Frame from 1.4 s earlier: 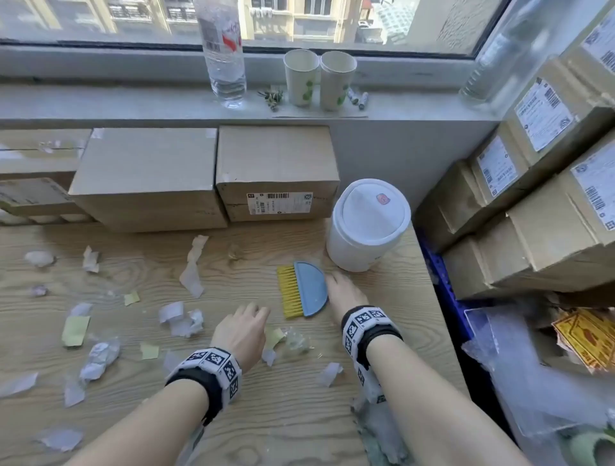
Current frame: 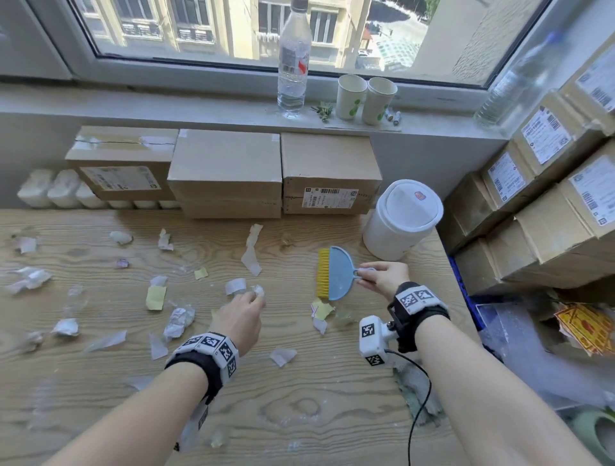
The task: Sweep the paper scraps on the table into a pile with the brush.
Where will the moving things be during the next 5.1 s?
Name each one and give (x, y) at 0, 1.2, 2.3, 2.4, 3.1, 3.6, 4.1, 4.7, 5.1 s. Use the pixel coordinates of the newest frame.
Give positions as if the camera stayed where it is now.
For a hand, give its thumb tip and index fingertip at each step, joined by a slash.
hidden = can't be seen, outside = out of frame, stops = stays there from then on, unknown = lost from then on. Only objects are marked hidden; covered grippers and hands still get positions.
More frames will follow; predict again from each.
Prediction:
small blue brush with yellow bristles: (336, 273) (93, 277) outside outside (49, 267) outside (30, 314) outside outside
white and yellow paper scraps: (179, 312) (179, 312) (179, 312) (179, 312) (202, 293) (149, 303) (136, 303) (57, 341) (54, 351)
left hand: (255, 311)/(264, 301) (4, 343)/(12, 339) outside outside outside outside outside outside outside
right hand: (357, 273)/(358, 271) (119, 284)/(113, 272) outside/(12, 242) (0, 245)/(13, 243) (59, 280)/(68, 276) outside (38, 315)/(56, 307) outside outside

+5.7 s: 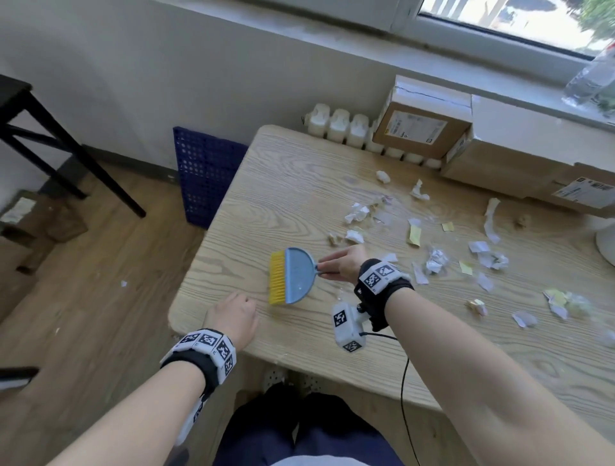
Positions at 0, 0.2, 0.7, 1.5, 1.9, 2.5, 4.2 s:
small blue brush with yellow bristles: (293, 276) (286, 295) (352, 274) (321, 212) (314, 225) (359, 244) (343, 200)
white and yellow paper scraps: (437, 252) (435, 256) (437, 250) (441, 240) (440, 236) (441, 240) (470, 235)
left hand: (256, 309)/(252, 307) (251, 316)/(247, 314) (290, 288)/(287, 287) (296, 269)/(291, 271) (307, 272)/(300, 275) (320, 275)/(315, 277) (324, 262)/(318, 266)
right hand: (318, 270)/(319, 267) (310, 285)/(312, 280) (379, 276)/(381, 272) (343, 227)/(339, 230) (345, 232)/(334, 227) (395, 253)/(369, 251) (364, 197)/(361, 197)

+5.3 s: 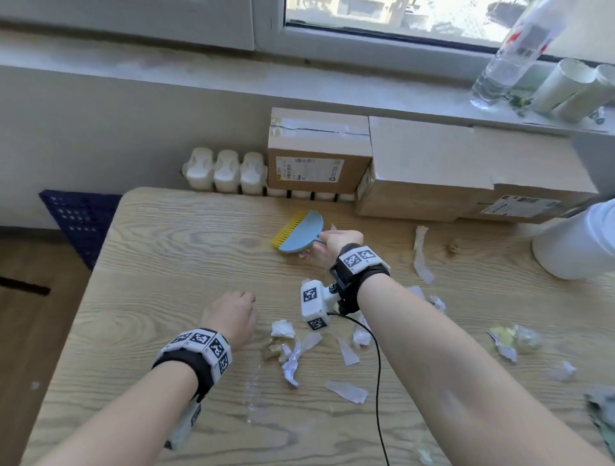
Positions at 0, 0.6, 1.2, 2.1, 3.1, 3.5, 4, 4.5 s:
small blue brush with yellow bristles: (299, 233) (357, 302) (266, 335) (314, 380) (474, 338) (487, 251) (446, 244) (441, 297)
white and yellow paper scraps: (346, 331) (356, 348) (367, 339) (371, 344) (434, 353) (434, 353) (409, 321) (399, 325)
left hand: (254, 301)/(252, 294) (285, 315)/(283, 309) (224, 383)/(218, 379) (229, 418)/(224, 413) (411, 370)/(397, 371) (416, 298)/(403, 298) (394, 305)/(384, 305) (396, 336)/(385, 336)
right hand: (322, 233)/(326, 231) (382, 319)/(380, 314) (292, 334)/(291, 338) (342, 373)/(341, 369) (505, 328)/(504, 330) (506, 238)/(501, 241) (461, 258)/(453, 256) (458, 340)/(439, 322)

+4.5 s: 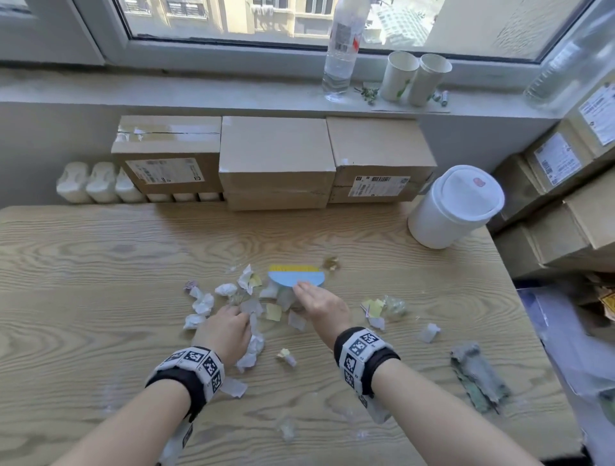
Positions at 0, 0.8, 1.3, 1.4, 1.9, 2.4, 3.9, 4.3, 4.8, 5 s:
small blue brush with yellow bristles: (296, 276) (337, 277) (378, 313) (362, 318) (426, 324) (379, 325) (380, 437) (318, 398) (323, 425) (313, 449)
white and yellow paper scraps: (255, 307) (262, 312) (256, 315) (256, 317) (263, 325) (264, 331) (255, 347) (246, 347) (250, 350) (250, 350)
left hand: (250, 318)/(246, 321) (279, 343)/(276, 344) (300, 356)/(294, 357) (299, 360)/(293, 362) (325, 367)/(317, 370) (333, 404)/(328, 408) outside/(266, 465) outside outside outside
right hand: (313, 314)/(295, 300) (343, 303)/(329, 293) (359, 348)/(354, 342) (348, 351)/(339, 349) (422, 341)/(409, 331) (391, 355)/(385, 343) (363, 402)/(387, 399) (304, 369)/(322, 363) (311, 382)/(333, 388) (296, 409)/(316, 408)

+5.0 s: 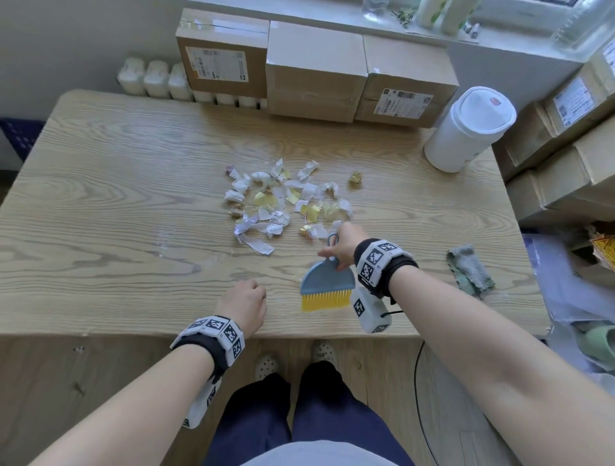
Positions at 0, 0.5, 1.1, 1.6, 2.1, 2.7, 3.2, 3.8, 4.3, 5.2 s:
small blue brush with yellow bristles: (327, 284) (320, 233) (280, 279) (284, 240) (255, 230) (348, 187) (343, 174) (312, 144) (298, 167) (242, 184)
white and yellow paper scraps: (283, 204) (273, 199) (280, 201) (271, 190) (280, 183) (284, 194) (289, 189) (283, 187) (277, 204) (273, 215)
left hand: (264, 296)/(262, 296) (252, 291)/(251, 290) (239, 294)/(238, 293) (221, 281)/(220, 283) (214, 271)/(212, 272) (277, 242)/(273, 246) (279, 233)/(278, 238) (263, 230)/(261, 231) (247, 238)/(245, 238) (231, 267)/(230, 273)
right hand: (316, 255)/(333, 256) (316, 206)/(331, 211) (287, 251)/(290, 252) (294, 211)/(297, 214) (260, 205)/(264, 211) (373, 171)/(371, 173) (356, 178)/(352, 180) (321, 153)/(308, 141) (316, 198)/(299, 177) (274, 200)/(249, 190)

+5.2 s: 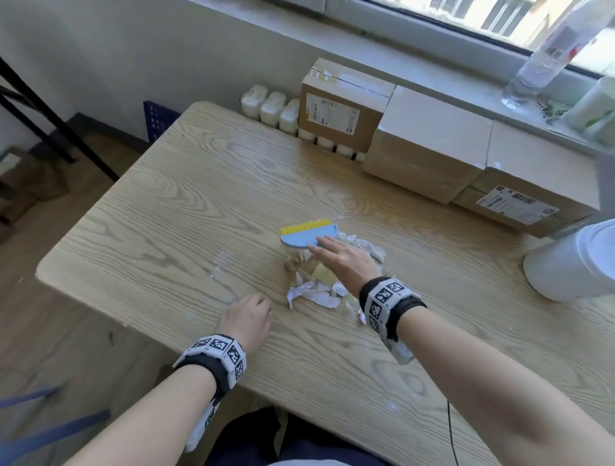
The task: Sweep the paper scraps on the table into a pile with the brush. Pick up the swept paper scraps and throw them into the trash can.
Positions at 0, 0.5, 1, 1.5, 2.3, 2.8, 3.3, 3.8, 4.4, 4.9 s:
small blue brush with yellow bristles: (308, 233) (289, 276) (328, 275) (454, 315) (456, 317) (456, 320) (468, 322) stops
white and yellow paper scraps: (327, 276) (350, 261) (351, 263) (351, 263) (351, 263) (351, 263) (351, 263) (346, 270) (348, 266) (370, 270)
left hand: (267, 319)/(264, 324) (250, 322)/(247, 320) (268, 320)/(267, 318) (343, 321)/(343, 315) (409, 314)/(407, 310) (402, 300)/(404, 290) (337, 292)/(347, 266) (308, 308)/(321, 297) (305, 285)/(312, 288) (367, 266)/(369, 271)
right hand: (333, 265)/(312, 248) (310, 260)/(305, 268) (363, 269)/(357, 276) (496, 345)/(495, 346) (491, 343)/(494, 344) (490, 333)/(493, 325) (398, 302)/(394, 274) (388, 314)/(381, 296) (386, 305)/(386, 302) (438, 287)/(439, 283)

